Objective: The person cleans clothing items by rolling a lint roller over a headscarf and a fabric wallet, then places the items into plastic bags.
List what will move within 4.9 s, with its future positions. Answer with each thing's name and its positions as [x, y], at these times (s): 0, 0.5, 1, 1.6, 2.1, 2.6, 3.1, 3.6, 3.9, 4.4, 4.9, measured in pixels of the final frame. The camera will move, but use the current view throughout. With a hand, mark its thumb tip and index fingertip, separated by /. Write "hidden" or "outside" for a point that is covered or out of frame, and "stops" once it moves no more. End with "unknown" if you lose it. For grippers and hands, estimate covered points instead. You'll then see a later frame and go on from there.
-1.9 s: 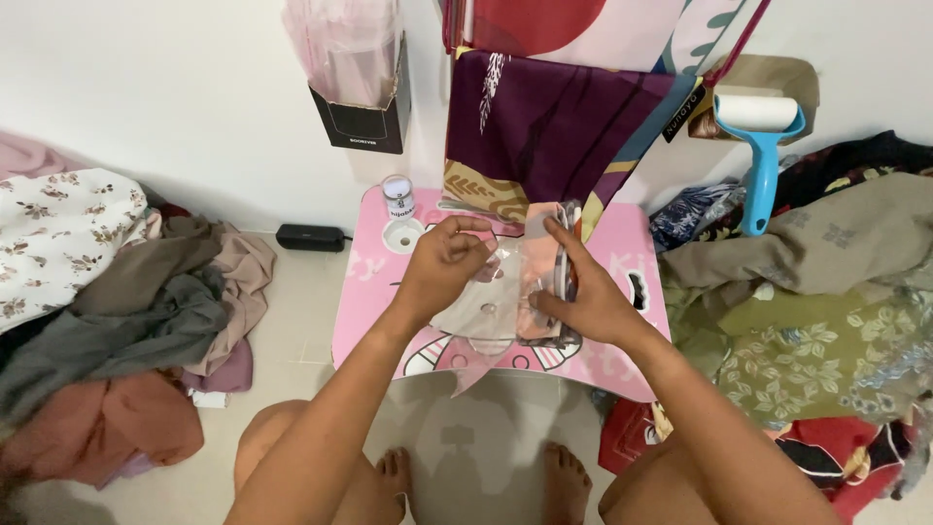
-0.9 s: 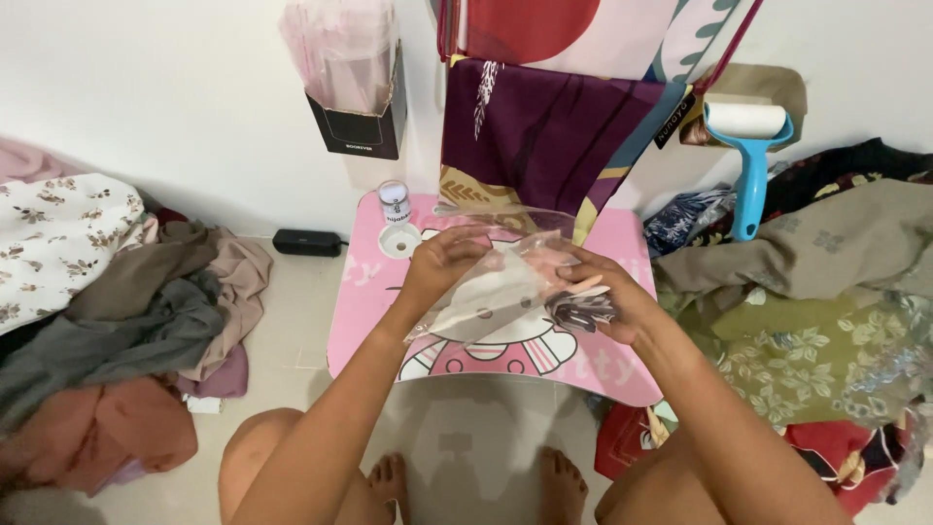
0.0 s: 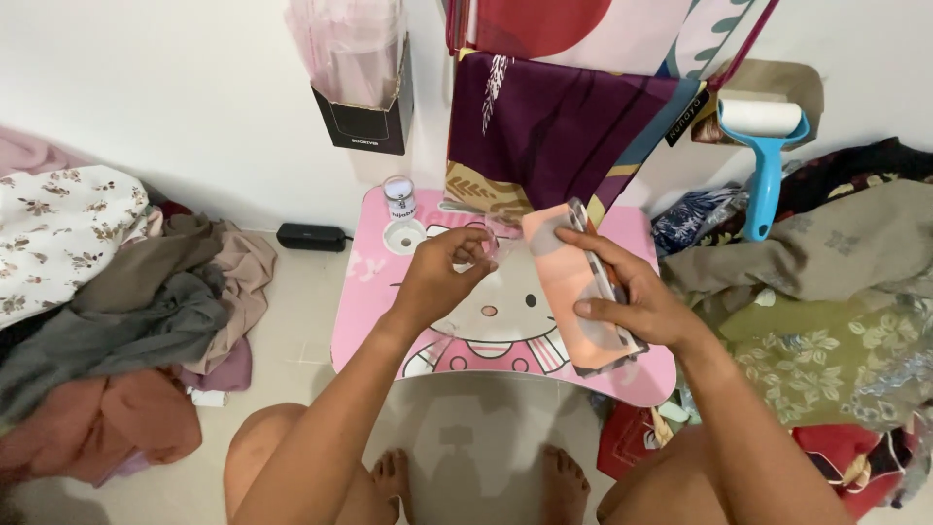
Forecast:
folded peach and grey patterned headscarf: [580, 287] [566, 299] [558, 311] [553, 318] [540, 307] [545, 295] [521, 309] [504, 278] [506, 268] [520, 273] [488, 294]
clear plastic bag with hijabku label: [499, 241] [502, 246] [511, 250] [517, 253] [505, 245] [474, 228] [483, 243] [468, 243] [479, 244] [501, 252] [495, 286]
left hand: [490, 268]/[490, 238] [491, 276]/[494, 238] [492, 278]/[510, 236] [503, 289]/[529, 247] [498, 268]/[520, 249] [477, 260]/[430, 228] [491, 252]/[497, 250] [465, 231]/[463, 228] [510, 263]/[495, 266] [477, 259]/[480, 238] [463, 289]/[496, 289]
right hand: [574, 318]/[562, 244] [562, 324]/[546, 253] [559, 318]/[533, 263] [554, 311]/[532, 267] [535, 303]/[565, 230] [548, 301]/[554, 241] [527, 333]/[526, 253] [545, 329]/[557, 243] [555, 316]/[589, 232] [570, 328]/[624, 254] [535, 371]/[583, 297]

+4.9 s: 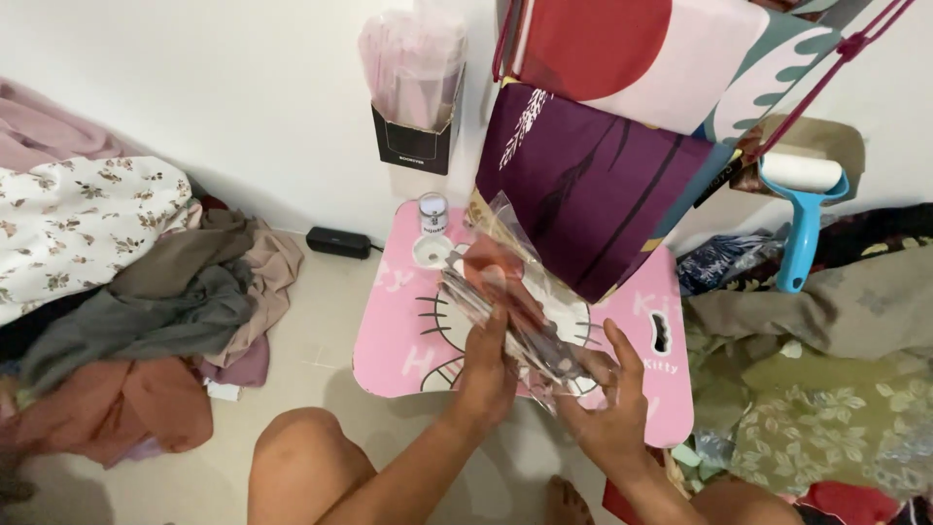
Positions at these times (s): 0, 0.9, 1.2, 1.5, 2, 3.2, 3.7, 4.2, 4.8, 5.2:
folded peach and grey patterned headscarf: [515, 314] [507, 320] [502, 321] [499, 316] [485, 308] [513, 322] [510, 321] [522, 325] stops
clear plastic bag with hijabku label: [522, 306] [514, 326] [511, 327] [509, 324] [500, 325] [525, 340] [524, 337] [536, 346] stops
left hand: [491, 307]/[523, 309] [428, 304]/[498, 286] [448, 309]/[494, 299] [445, 294]/[493, 288] [432, 282]/[475, 280] [482, 298]/[514, 298] [470, 289]/[510, 288] [482, 294]/[521, 290] [469, 284]/[513, 277] [482, 290]/[508, 290]
right hand: [556, 395]/[610, 325] [553, 399]/[593, 341] [556, 394]/[588, 339] [530, 400]/[585, 332] [542, 403]/[568, 410] [548, 421]/[530, 344] [537, 414]/[514, 361] [530, 411]/[519, 346] [538, 403]/[512, 344] [524, 404]/[505, 350]

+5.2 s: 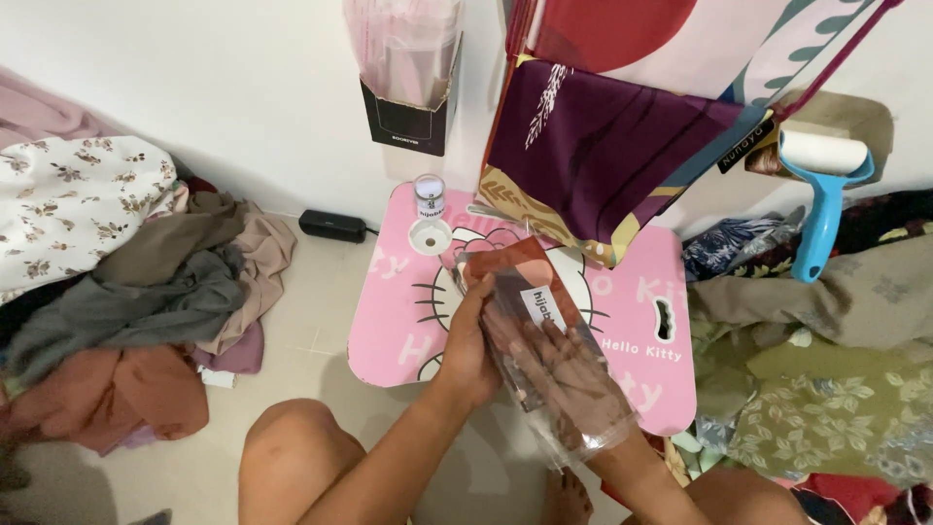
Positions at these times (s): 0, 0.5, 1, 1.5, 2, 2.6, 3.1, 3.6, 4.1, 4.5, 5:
folded peach and grey patterned headscarf: [528, 321] [529, 318] [532, 311] [533, 312] [534, 311] [535, 315] [536, 316] [530, 315] [524, 305] [526, 304] [480, 276]
clear plastic bag with hijabku label: [544, 346] [546, 346] [549, 344] [550, 344] [552, 347] [555, 352] [553, 352] [547, 349] [540, 335] [541, 331] [503, 284]
left hand: [486, 283]/[512, 282] [498, 297]/[521, 297] [488, 289]/[515, 286] [483, 280]/[507, 277] [496, 290]/[520, 283] [500, 299]/[526, 295] [505, 302]/[525, 299] [494, 297]/[518, 295] [462, 275]/[483, 266] [459, 270]/[483, 264] [410, 279]/[444, 255]
right hand: [529, 401]/[510, 346] [532, 400]/[506, 353] [538, 389]/[521, 345] [547, 387]/[525, 353] [550, 405]/[523, 346] [536, 401]/[529, 338] [553, 390]/[527, 348] [547, 409]/[512, 348] [549, 415]/[504, 367] [550, 411]/[514, 360] [571, 408]/[578, 387]

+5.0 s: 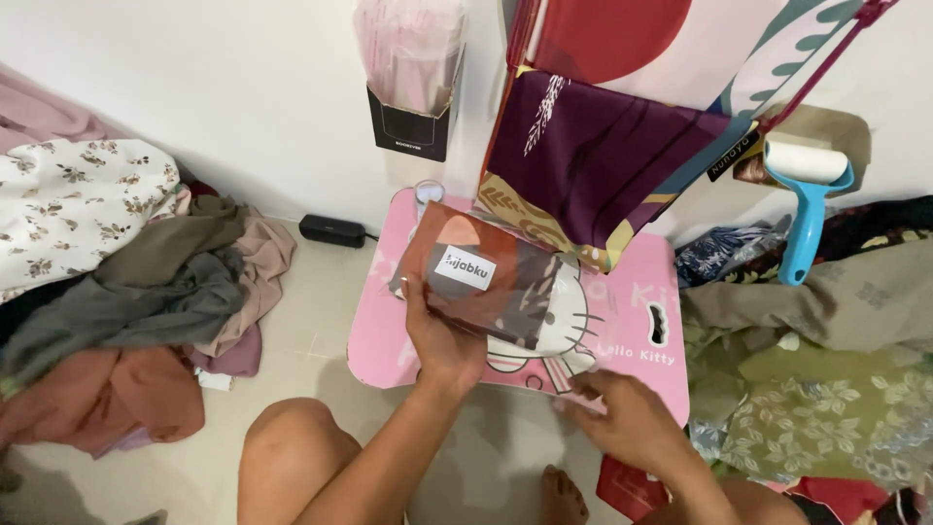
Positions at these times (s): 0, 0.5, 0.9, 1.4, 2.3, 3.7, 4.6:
folded peach and grey patterned headscarf: [478, 276] [512, 285] [550, 310] [551, 344] [538, 316] stops
clear plastic bag with hijabku label: [500, 283] [534, 289] [564, 299] [553, 332] [534, 338] stops
left hand: [409, 277]/[443, 255] [447, 296]/[484, 278] [496, 367]/[502, 373] [533, 333]/[516, 295] [488, 357]/[493, 357] stops
right hand: [566, 405]/[573, 385] [542, 339]/[516, 336] [584, 337]/[580, 325] [582, 354]/[581, 330] [562, 391]/[559, 387] [557, 386]/[557, 389] [558, 387]/[554, 381]

